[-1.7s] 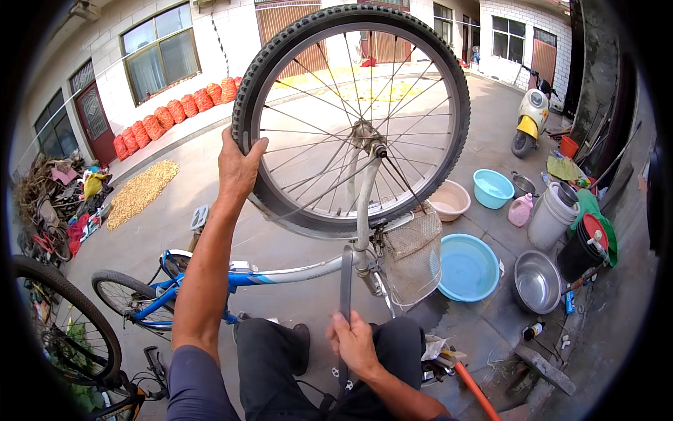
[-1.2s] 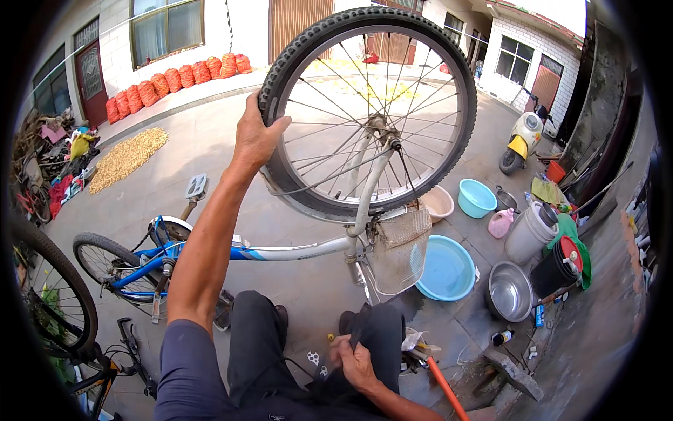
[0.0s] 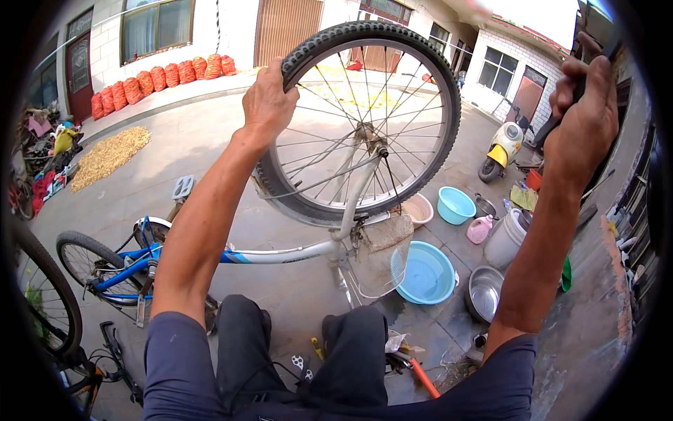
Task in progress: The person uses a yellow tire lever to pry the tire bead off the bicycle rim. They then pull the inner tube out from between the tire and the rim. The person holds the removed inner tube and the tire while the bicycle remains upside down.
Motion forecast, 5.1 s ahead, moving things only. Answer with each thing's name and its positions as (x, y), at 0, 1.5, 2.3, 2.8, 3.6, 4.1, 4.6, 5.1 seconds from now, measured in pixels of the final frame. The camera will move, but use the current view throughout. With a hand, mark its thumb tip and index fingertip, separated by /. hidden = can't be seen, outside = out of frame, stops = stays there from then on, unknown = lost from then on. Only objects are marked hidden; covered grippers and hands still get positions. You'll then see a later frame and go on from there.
flat dark metal tire lever: (576, 95) (466, 85) (502, 56) (427, 97) (546, 41) (571, 2) (422, 59) (419, 67)
left hand: (293, 87)/(279, 61) (308, 87)/(286, 65) (309, 88)/(289, 74) (310, 89)/(286, 60) (295, 118)/(268, 103) (298, 119)/(272, 103) (293, 100)/(274, 76) (289, 98)/(281, 95)
right hand: (595, 73)/(567, 53) (468, 73)/(460, 90) (492, 20)/(480, 30) (424, 98)/(421, 119) (530, 35)/(502, 44) unknown

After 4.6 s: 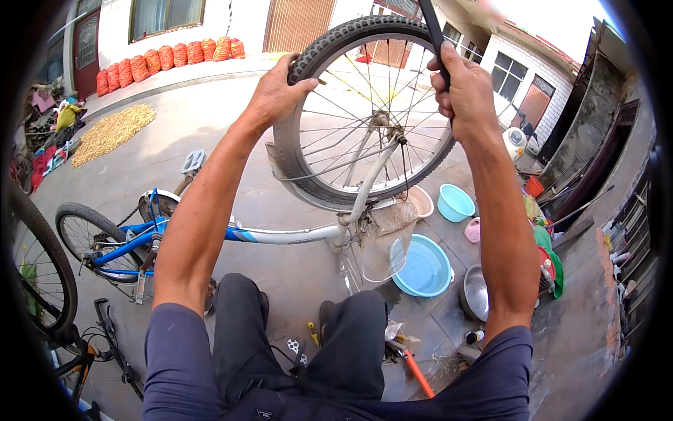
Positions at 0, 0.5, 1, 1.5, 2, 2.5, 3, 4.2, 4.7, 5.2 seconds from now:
flat dark metal tire lever: (440, 55) (433, 62) (395, 63) (402, 58) (421, 73) (429, 67) (436, 40) (510, 41) (382, 91) (386, 86)
left hand: (310, 80)/(291, 56) (305, 78)/(295, 76) (317, 63)/(303, 54) (328, 56)/(316, 45) (294, 97)/(283, 87) (322, 63)/(309, 40) (324, 75)/(308, 45) (292, 112)/(278, 93) (290, 131)/(273, 110) (298, 130)/(280, 107)
right hand: (451, 42)/(434, 63) (438, 58)/(430, 80) (398, 70)/(397, 98) (403, 58)/(406, 87) (432, 78)/(432, 103) (434, 72)/(432, 99) (442, 52)/(443, 74) outside/(489, 10) (392, 103)/(387, 130) (400, 105)/(400, 129)

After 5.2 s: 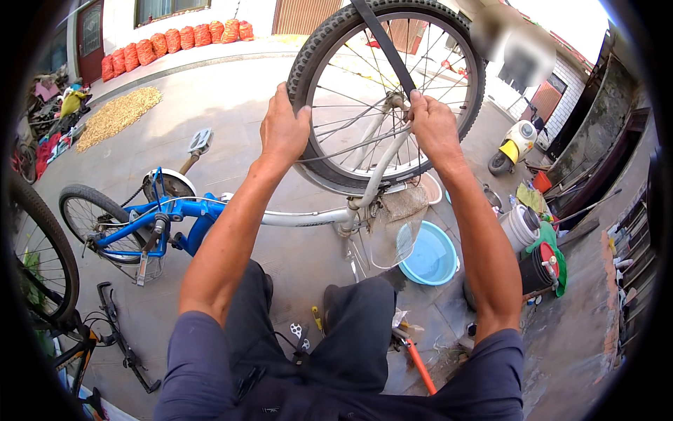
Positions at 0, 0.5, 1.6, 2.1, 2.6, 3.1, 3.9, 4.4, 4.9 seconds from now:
flat dark metal tire lever: (400, 69) (566, 46) outside (526, 7) (524, 39) (440, 22) (412, 58) (391, 156) (405, 210)
bicycle front wheel with black tire: (386, 95) (387, 99) (381, 97) (385, 96) (387, 98) (385, 97) (389, 101) (376, 118) (376, 118)
left hand: (307, 112)/(289, 87) (306, 116)/(284, 88) (303, 72)/(277, 51) (320, 68)/(299, 45) (313, 94)/(286, 63) (323, 83)/(299, 53) (322, 81)/(297, 50) (235, 174)/(228, 167) (262, 196)/(259, 189)
right hand: (414, 90)/(413, 114) (544, 64)/(509, 68) outside/(530, 2) (537, 2)/(507, 24) (534, 30)/(512, 50) (451, 32)/(440, 59) (419, 74)/(415, 96) (376, 184)/(370, 196) (386, 199)/(370, 220)

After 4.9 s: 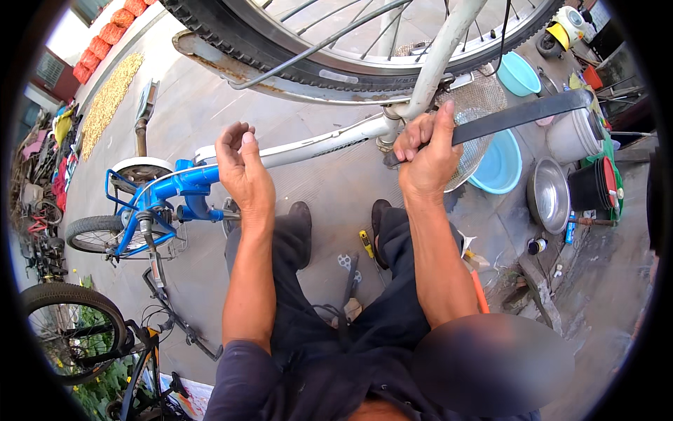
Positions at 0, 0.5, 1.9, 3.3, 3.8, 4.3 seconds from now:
flat dark metal tire lever: (489, 124) (464, 124) (466, 148) (363, 116) stops
bicycle front wheel with black tire: (357, 21) (357, 21) (357, 21) outside outside outside
left hand: (246, 135)/(241, 123) (279, 142)/(279, 135) (312, 161)/(316, 161) outside outside unknown
right hand: (454, 103)/(429, 140) (414, 113)/(392, 150) (433, 132)/(398, 152) (342, 118)/(327, 155) stops

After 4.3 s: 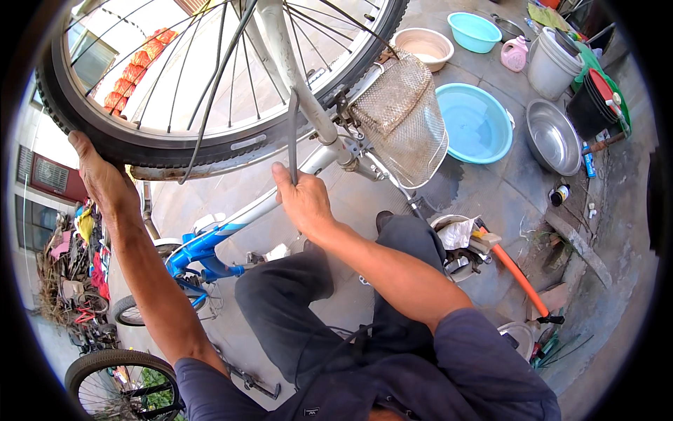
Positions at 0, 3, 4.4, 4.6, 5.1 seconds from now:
flat dark metal tire lever: (293, 158) (278, 171) (314, 282) (319, 287) hidden
bicycle front wheel with black tire: (221, 53) (218, 107) (165, 158) stops
left hand: (71, 133)/(97, 110) (57, 135)/(70, 112) (272, 229)/(269, 223) (275, 228)/(273, 223) (279, 229)/(278, 227)
right hand: (276, 165)/(284, 195) (261, 177)/(276, 205) (307, 283)/(318, 280) (318, 285)/(324, 281) (315, 288)/(319, 286)

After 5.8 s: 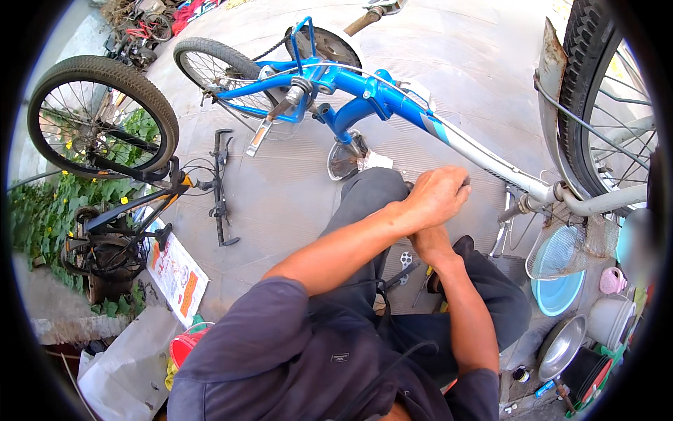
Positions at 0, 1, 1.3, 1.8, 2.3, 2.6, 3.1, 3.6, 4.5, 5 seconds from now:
bicycle front wheel with black tire: (615, 116) (615, 116) (615, 116) (615, 116) (615, 116) (615, 116) (615, 116) (615, 116) (647, 153) (627, 139)
left hand: (467, 189)/(462, 185) (466, 192)/(461, 187) (464, 192)/(459, 187) (352, 54)/(332, 37) (286, 12)/(288, 25) (279, 13)/(280, 26) (287, 13)/(283, 25) (289, 16)/(285, 28) unknown
right hand: (411, 228)/(410, 213) (414, 220)/(415, 199) (404, 228)/(403, 209) (462, 198)/(464, 204) (480, 169)/(475, 170) (447, 177)/(483, 154) (525, 153)/(516, 155) (563, 160)/(531, 148) (564, 160)/(535, 150) (564, 160)/(537, 153)

